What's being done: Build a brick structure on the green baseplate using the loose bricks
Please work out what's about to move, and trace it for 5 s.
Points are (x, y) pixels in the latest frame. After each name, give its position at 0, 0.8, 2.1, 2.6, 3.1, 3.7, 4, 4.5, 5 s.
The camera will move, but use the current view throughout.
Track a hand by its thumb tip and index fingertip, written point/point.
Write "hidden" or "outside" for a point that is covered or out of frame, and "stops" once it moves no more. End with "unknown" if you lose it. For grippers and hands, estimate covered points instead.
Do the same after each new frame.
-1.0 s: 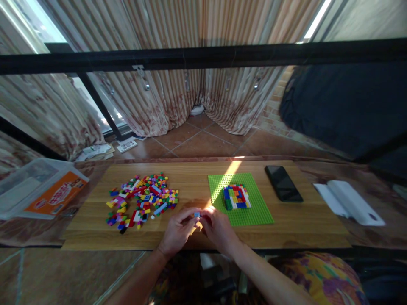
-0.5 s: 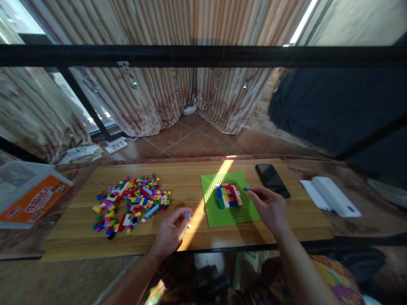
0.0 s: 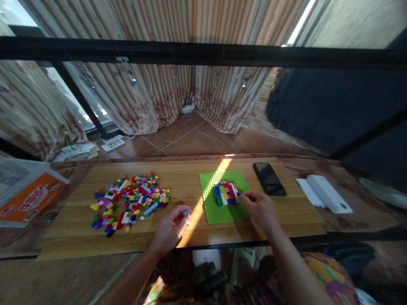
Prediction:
small light blue brick: (186, 213) (186, 212) (187, 212) (195, 204) (216, 189) stops
left hand: (189, 217)/(191, 214) (189, 217)/(191, 215) (191, 217)/(190, 211) (196, 206)/(196, 204) (218, 190)/(220, 188) (217, 190)/(218, 188) (215, 190)/(216, 189) (216, 189)/(213, 181) (219, 184)/(217, 185)

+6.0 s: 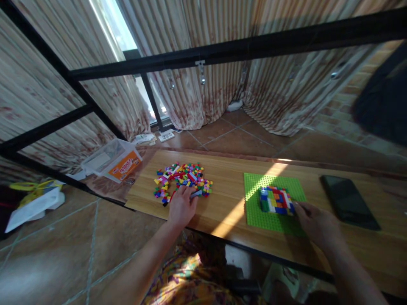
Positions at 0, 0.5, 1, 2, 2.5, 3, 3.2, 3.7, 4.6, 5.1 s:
long light blue brick: (196, 194) (208, 193) (221, 192) (272, 197) stops
left hand: (196, 197)/(197, 193) (194, 192)/(194, 191) (218, 194)/(219, 192) (265, 192)/(262, 197) (267, 191)/(261, 198) (266, 192)/(259, 197) (263, 190)/(259, 197) (211, 199)/(211, 198) (189, 195)/(193, 191) (190, 192)/(191, 191)
right hand: (293, 204)/(290, 208) (293, 203)/(288, 208) (293, 201)/(288, 209) (282, 201)/(278, 197) (281, 198)/(278, 197) (281, 197)/(279, 198) (280, 197)/(279, 198) (284, 200)/(280, 199) stops

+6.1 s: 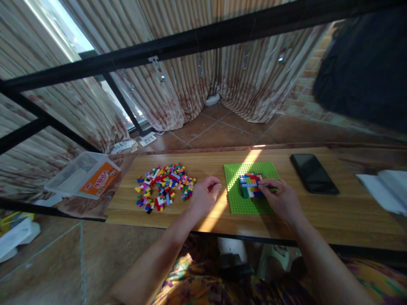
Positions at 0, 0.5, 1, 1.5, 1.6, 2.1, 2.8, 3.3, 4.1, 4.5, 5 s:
left hand: (219, 186)/(221, 187) (238, 182)/(241, 184) (239, 182)/(241, 183) (242, 183)/(242, 184) (242, 184)/(241, 184) (245, 182)/(243, 185) (247, 183)/(243, 184) (245, 183)/(242, 185) (244, 183)/(241, 184) (244, 185)/(242, 186) (174, 201)/(175, 199)

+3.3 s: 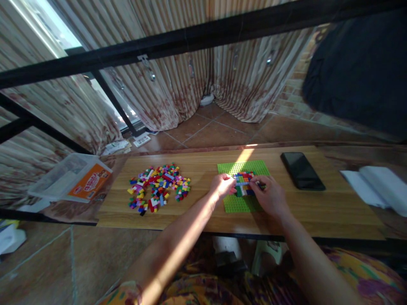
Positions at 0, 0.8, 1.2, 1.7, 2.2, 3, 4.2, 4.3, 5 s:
left hand: (238, 181)/(235, 184) (237, 182)/(235, 183) (238, 184)/(235, 184) (168, 202)/(169, 200) (155, 209)/(154, 199) (162, 199)/(158, 199) (155, 191)/(156, 190) (151, 190)/(153, 190) (163, 193)/(162, 194)

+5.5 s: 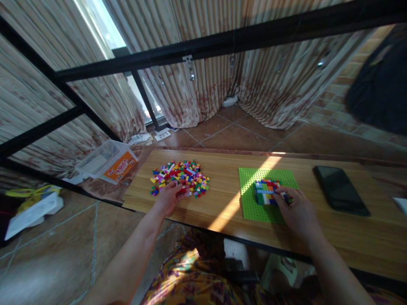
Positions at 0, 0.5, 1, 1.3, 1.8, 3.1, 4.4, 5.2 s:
long red brick: hidden hidden hidden hidden (222, 189) (261, 191) stops
left hand: (184, 186)/(184, 183) (186, 188)/(185, 184) (185, 188)/(184, 177) (183, 185)/(183, 177) (228, 191)/(228, 187) (258, 195)/(259, 196) (258, 195)/(260, 198) (261, 193)/(257, 194)

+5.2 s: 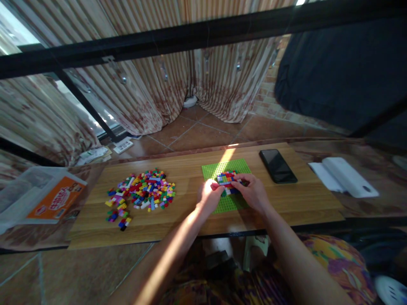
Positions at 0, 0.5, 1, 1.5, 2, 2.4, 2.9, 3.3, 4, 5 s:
left hand: (223, 187)/(220, 189) (224, 187)/(221, 190) (226, 188)/(223, 191) (225, 185)/(222, 190) (227, 183)/(224, 190) (227, 183)/(222, 190) (173, 202)/(172, 205) (144, 217)/(147, 215) (163, 210)/(165, 206) (162, 206)/(165, 206)

